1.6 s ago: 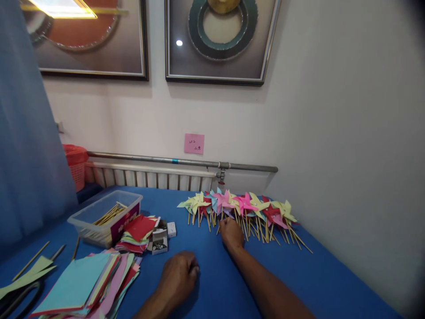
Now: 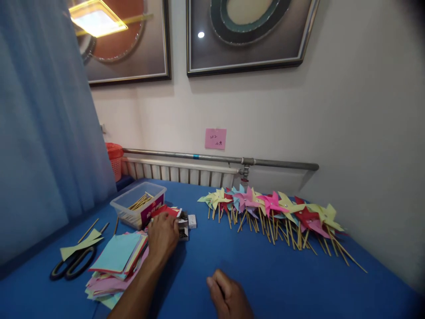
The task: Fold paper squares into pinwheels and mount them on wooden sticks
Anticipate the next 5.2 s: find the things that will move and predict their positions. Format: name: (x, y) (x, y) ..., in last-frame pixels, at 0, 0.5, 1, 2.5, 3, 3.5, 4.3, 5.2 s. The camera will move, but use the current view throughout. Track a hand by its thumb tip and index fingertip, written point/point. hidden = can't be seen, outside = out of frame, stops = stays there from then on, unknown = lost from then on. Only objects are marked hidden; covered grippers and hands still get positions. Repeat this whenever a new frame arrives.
red paper square with diagonal cuts: (166, 213) (166, 214) (165, 213) (162, 212) (166, 215) (167, 213) (167, 212) (173, 205)
left hand: (175, 219)/(175, 222) (177, 223)/(176, 223) (176, 223)/(175, 222) (170, 218)/(170, 215) (166, 220)/(169, 223) (168, 218)/(168, 223) (164, 218)/(167, 221) (176, 215)/(179, 215)
right hand: (208, 275)/(218, 297) (207, 276)/(215, 296) (207, 276)/(215, 295) (210, 273)/(220, 295) (210, 273)/(219, 293) (209, 273)/(219, 295) (207, 274)/(218, 294) (215, 260)/(212, 265)

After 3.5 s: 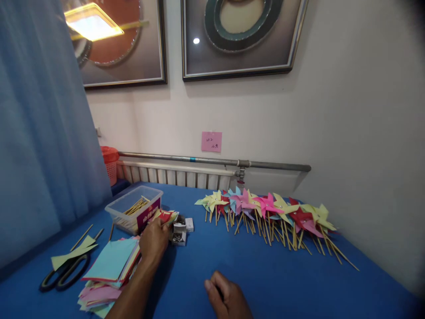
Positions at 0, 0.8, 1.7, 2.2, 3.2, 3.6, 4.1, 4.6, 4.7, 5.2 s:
red paper square with diagonal cuts: (164, 217) (164, 216) (170, 209) (220, 242) (219, 258) stops
left hand: (165, 222)/(165, 227) (161, 222)/(164, 225) (172, 219)/(176, 219) (227, 263)/(230, 271) (214, 245)/(207, 250) (216, 247)/(208, 253) (216, 250)/(208, 254) (216, 251)/(208, 255) (216, 250)/(209, 255) (217, 251)/(211, 254)
right hand: (206, 277)/(216, 299) (204, 278)/(215, 298) (212, 264)/(209, 269) unknown

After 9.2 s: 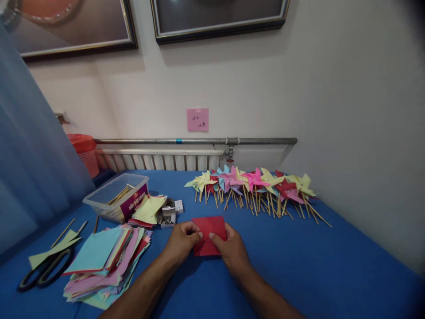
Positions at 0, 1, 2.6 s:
right hand: (209, 233)/(208, 225) (205, 237)/(205, 230) (207, 231)/(207, 238)

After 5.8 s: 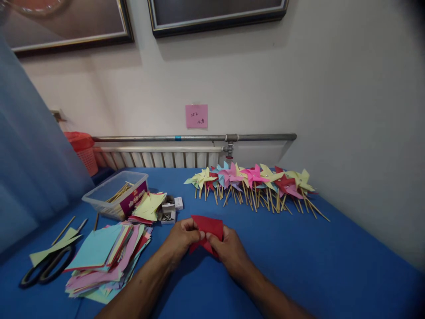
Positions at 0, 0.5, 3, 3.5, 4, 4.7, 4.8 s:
left hand: (208, 234)/(205, 232) (206, 236)/(204, 235) (203, 230)/(211, 232) (200, 230)/(210, 233) (200, 230)/(209, 231) (209, 229)/(201, 233) (208, 229)/(199, 234)

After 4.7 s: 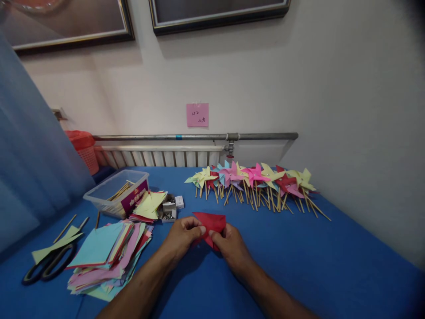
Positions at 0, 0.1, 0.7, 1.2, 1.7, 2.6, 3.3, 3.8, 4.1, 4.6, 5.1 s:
red paper square with diagonal cuts: (210, 229) (209, 229) (206, 232) (204, 236) (199, 228) (210, 228) (212, 230) (214, 230) (214, 229) (213, 227) (208, 231)
left hand: (210, 227)/(202, 232) (209, 228)/(200, 233) (201, 225)/(197, 212) (199, 241)/(207, 234) (202, 227)/(198, 219) (204, 220)/(198, 218) (203, 227)/(209, 232) (203, 228)/(209, 233) (204, 228)/(208, 232) (198, 220)/(201, 226) (207, 232)/(202, 230)
right hand: (209, 231)/(204, 231) (208, 231)/(204, 231) (206, 236)/(199, 234) (205, 241)/(201, 241) (209, 223)/(205, 225) (207, 227)/(207, 229) (208, 229)/(209, 232) (208, 225)/(208, 231) (208, 224)/(207, 229) (209, 225)/(209, 227) (207, 231)/(204, 230)

